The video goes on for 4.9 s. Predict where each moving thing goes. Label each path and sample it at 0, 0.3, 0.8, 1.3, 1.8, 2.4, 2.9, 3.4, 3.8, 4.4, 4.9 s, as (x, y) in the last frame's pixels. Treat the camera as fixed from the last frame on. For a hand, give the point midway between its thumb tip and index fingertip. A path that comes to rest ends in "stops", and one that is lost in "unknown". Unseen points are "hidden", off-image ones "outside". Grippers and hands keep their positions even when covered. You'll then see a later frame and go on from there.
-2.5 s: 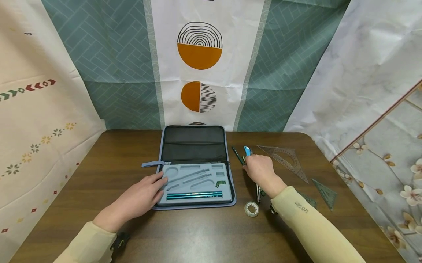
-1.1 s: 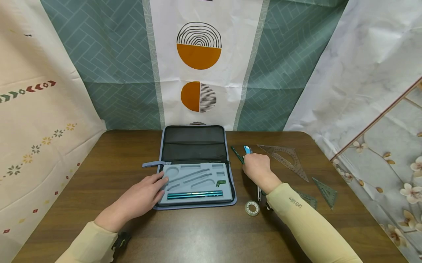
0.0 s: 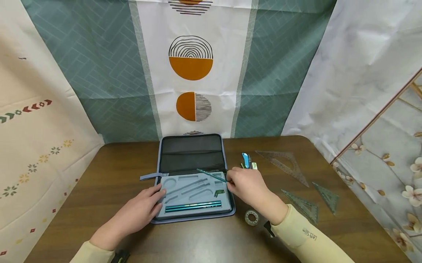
teal pencil: (217, 177) (202, 197) (191, 205) stops
right hand: (228, 183) (214, 200) (203, 209) (201, 209) (201, 209) (204, 207) (203, 208) (205, 207) (222, 186) (236, 169) (244, 165)

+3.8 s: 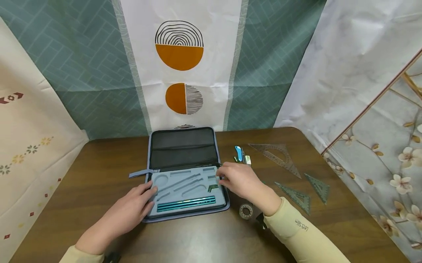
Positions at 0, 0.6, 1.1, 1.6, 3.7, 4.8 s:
small green pencil sharpener: (235, 159) (235, 159) (235, 159) (235, 159) (235, 157) (212, 174)
right hand: (216, 181) (230, 163) (237, 159) (232, 160) (232, 158) (212, 175)

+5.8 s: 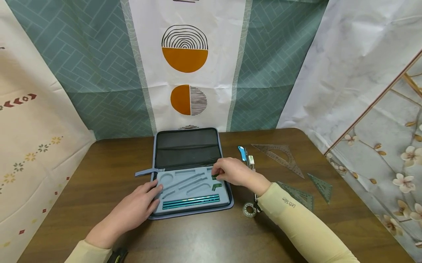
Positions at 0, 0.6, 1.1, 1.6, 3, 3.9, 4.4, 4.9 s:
right hand: (213, 178) (214, 178) (214, 178) (226, 168) (247, 158) stops

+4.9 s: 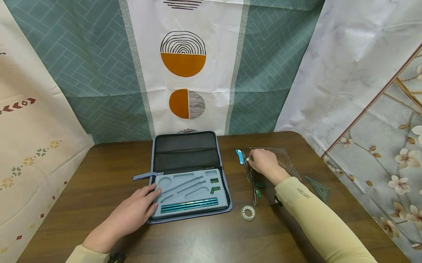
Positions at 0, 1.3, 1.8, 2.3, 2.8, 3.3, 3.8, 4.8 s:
white eraser: (249, 159) (224, 164) (214, 170) (210, 172) stops
right hand: (248, 161) (224, 165) (213, 171) (209, 172) (208, 173) (207, 173) (208, 174) (211, 175)

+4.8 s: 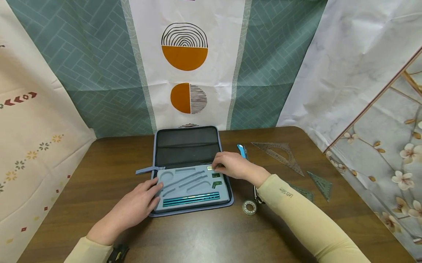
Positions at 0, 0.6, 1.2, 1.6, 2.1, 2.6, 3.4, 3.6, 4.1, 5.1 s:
silver mechanical pencil: (255, 191) (255, 191) (255, 191) (256, 183) (258, 182) (256, 181) (252, 180) (251, 178) (251, 172) (224, 164)
right hand: (212, 170) (234, 162) (253, 172) (254, 174) (254, 176) (255, 177) (256, 177) (255, 176) (255, 171) (231, 162)

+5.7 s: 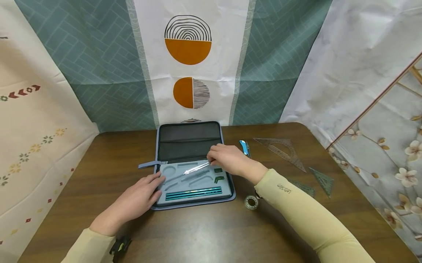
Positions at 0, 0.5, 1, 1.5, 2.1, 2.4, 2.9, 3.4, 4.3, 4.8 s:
silver mechanical pencil: (202, 166) (190, 176) (187, 180) stops
right hand: (209, 164) (195, 173) (192, 176) (191, 177) (198, 173) (198, 173) (200, 174) (199, 175) (225, 159) (249, 151)

